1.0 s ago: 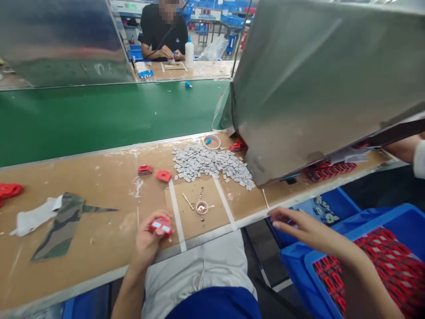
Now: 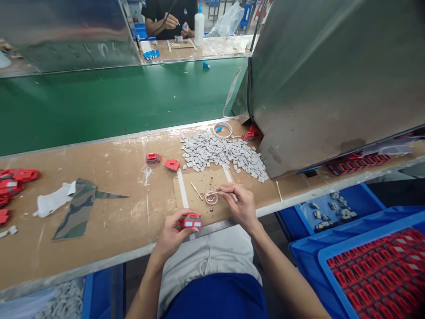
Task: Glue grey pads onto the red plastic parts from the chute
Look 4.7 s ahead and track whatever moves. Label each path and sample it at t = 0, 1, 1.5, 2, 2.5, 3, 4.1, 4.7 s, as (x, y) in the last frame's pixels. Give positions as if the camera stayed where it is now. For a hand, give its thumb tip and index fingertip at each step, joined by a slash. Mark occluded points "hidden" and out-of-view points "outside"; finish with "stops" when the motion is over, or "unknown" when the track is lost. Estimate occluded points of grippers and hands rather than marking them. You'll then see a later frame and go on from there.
red plastic part: (191, 222) (195, 223) (193, 223) (194, 222) (192, 225) (195, 231) (199, 232) (201, 236)
thin wooden glue stick: (214, 193) (202, 218) (214, 207) (219, 198) stops
small grey pad: hidden hidden hidden hidden hidden (200, 225) (202, 233) (202, 236)
left hand: (200, 228)/(196, 217) (203, 227)/(197, 221) (202, 227)/(197, 221) (200, 226)/(196, 220) (200, 230)/(200, 217) (200, 237)/(199, 221) (203, 236)/(203, 225) (203, 240)/(204, 231)
right hand: (220, 191)/(220, 194) (209, 216)/(212, 222) (223, 207)/(225, 210) (237, 179)/(232, 177) (240, 179)/(235, 180) (201, 222)/(201, 227) (204, 228)/(204, 234) (206, 240)/(204, 231)

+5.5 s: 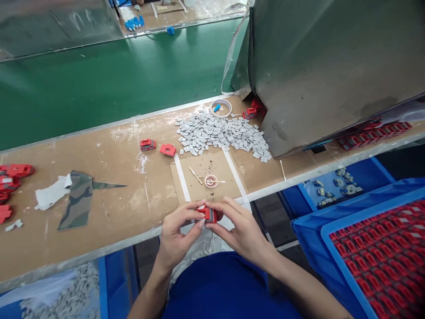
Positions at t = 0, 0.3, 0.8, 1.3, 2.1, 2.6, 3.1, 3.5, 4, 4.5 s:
red plastic part: (209, 214) (210, 217) (334, 163) hidden hidden hidden hidden hidden hidden hidden
red plastic part: (147, 144) (147, 144) (147, 144) (161, 161) (190, 200) (193, 205) (197, 205) stops
thin wooden glue stick: (218, 182) (218, 182) (218, 182) (218, 182) (217, 183) (213, 177) (217, 188) (204, 199) (209, 195) (218, 182)
left hand: (202, 220)/(206, 220) (205, 222)/(208, 225) (182, 207)/(185, 200) (155, 151)/(158, 141) (191, 201)/(192, 194) (200, 208)/(197, 201) stops
right hand: (207, 224)/(204, 208) (208, 226)/(205, 215) (332, 162)/(333, 167) unknown

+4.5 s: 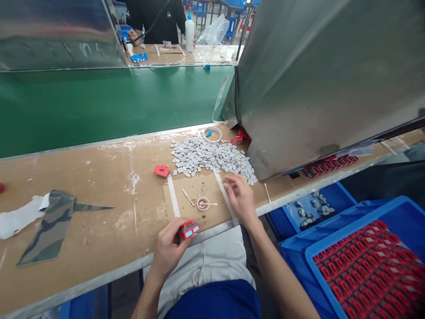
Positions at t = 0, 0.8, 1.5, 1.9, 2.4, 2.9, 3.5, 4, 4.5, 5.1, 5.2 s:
red plastic part: (189, 229) (188, 233) (189, 242) (190, 242) (191, 241) (192, 243) (195, 249) (204, 245) (201, 247) (198, 245) (201, 247)
small grey pad: hidden hidden (198, 234) (195, 234) (195, 233) (196, 236) (198, 243) (203, 242) (201, 244) hidden hidden
left hand: (193, 231)/(191, 225) (192, 234)/(192, 226) (195, 246)/(192, 230) (195, 245)/(193, 231) (197, 242)/(195, 232) (197, 244)/(196, 233) (197, 247)/(202, 240) (197, 253)/(200, 247) (192, 250)/(195, 251) (198, 252)/(200, 233) (200, 253)/(204, 234)
right hand: (223, 185)/(221, 179) (235, 183)/(230, 183) (199, 231)/(195, 236) (195, 233)/(196, 236) (198, 234)/(199, 244) (198, 237)/(197, 243) (198, 245)/(203, 247) (201, 254)/(200, 239) (198, 255)/(198, 241) (203, 248)/(201, 233) (206, 246)/(204, 245)

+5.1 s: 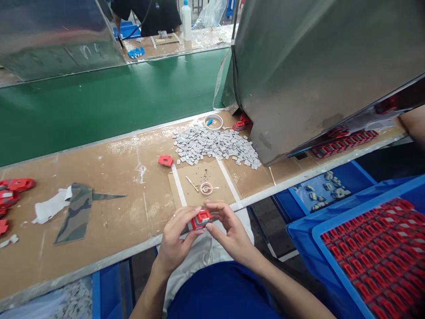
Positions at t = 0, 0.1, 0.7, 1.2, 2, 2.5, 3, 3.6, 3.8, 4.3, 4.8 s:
red plastic part: (200, 220) (203, 221) (243, 223) (317, 161) hidden hidden hidden hidden hidden hidden hidden
red plastic part: (165, 160) (165, 160) (165, 160) (154, 169) (177, 199) (174, 204) (167, 207) (193, 209) (191, 208) (194, 210) (195, 211)
thin wooden glue stick: (213, 188) (213, 188) (213, 188) (213, 188) (213, 188) (214, 188) (213, 187) (213, 184) (217, 185) (202, 202) (201, 204)
left hand: (203, 229)/(203, 212) (204, 230)/(207, 212) (204, 211)/(209, 190) (161, 171)/(155, 162) (177, 201)/(176, 189) (176, 204)/(175, 193) (164, 209)/(166, 204) (194, 212)/(194, 202) (193, 213)/(194, 203) (193, 213)/(196, 207) (194, 213)/(197, 207)
right hand: (206, 225)/(205, 213) (209, 224)/(208, 223) (254, 224)/(253, 231) (319, 159)/(316, 162) (247, 197)/(245, 198) (221, 191)/(219, 186) (216, 192)/(213, 188) (217, 184)/(216, 186) (220, 183)/(221, 186) (211, 200)/(213, 205) (205, 203)/(208, 208)

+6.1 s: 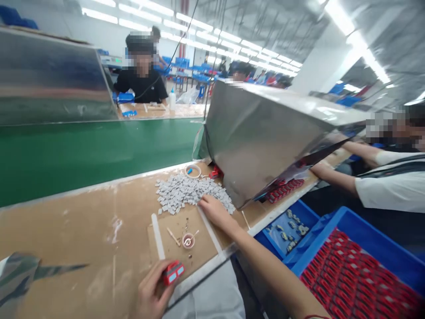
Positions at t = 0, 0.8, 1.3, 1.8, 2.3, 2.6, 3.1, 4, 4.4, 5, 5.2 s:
red plastic part: (174, 273) hidden hidden (169, 271) (172, 286) (171, 287) (173, 286) (173, 281) (174, 285) (177, 278) (175, 279)
small grey pad: hidden hidden hidden (212, 207) (192, 271) (178, 281) (178, 278) (178, 273) (177, 276) stops
right hand: (201, 203)/(198, 207) (199, 202)/(198, 201) (200, 196)/(199, 200) (210, 205)/(206, 204) (192, 273)/(188, 265) (177, 281)/(179, 281) (177, 277)/(181, 286) (182, 272)/(178, 278) (183, 278)/(181, 293) (182, 276)/(182, 281) (182, 278)/(180, 282)

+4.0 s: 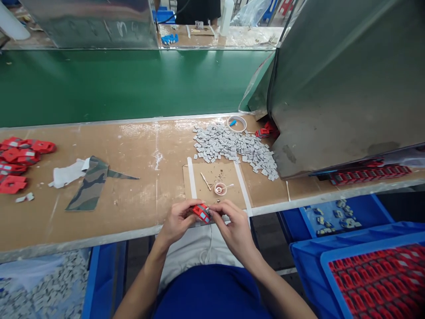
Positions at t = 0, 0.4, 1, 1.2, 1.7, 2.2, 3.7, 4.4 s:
red plastic part: (201, 213) (201, 215) (205, 212) (203, 212) (204, 214) (212, 217) (224, 234) (274, 235)
small grey pad: (207, 209) (205, 211) (205, 211) (203, 211) (202, 214) (214, 217) hidden hidden
left hand: (201, 216)/(203, 205) (199, 216)/(204, 208) (207, 221)/(209, 203) (207, 223)/(209, 203) (205, 223)/(209, 207) (204, 224)/(207, 221) (221, 251)/(236, 223) (277, 249)/(298, 229)
right hand: (211, 210)/(206, 212) (211, 214)/(208, 223) (211, 212)/(209, 216) (209, 214)/(207, 216) (210, 218)/(210, 219) (214, 225)/(214, 210) (232, 242)/(228, 241) (276, 238)/(278, 253)

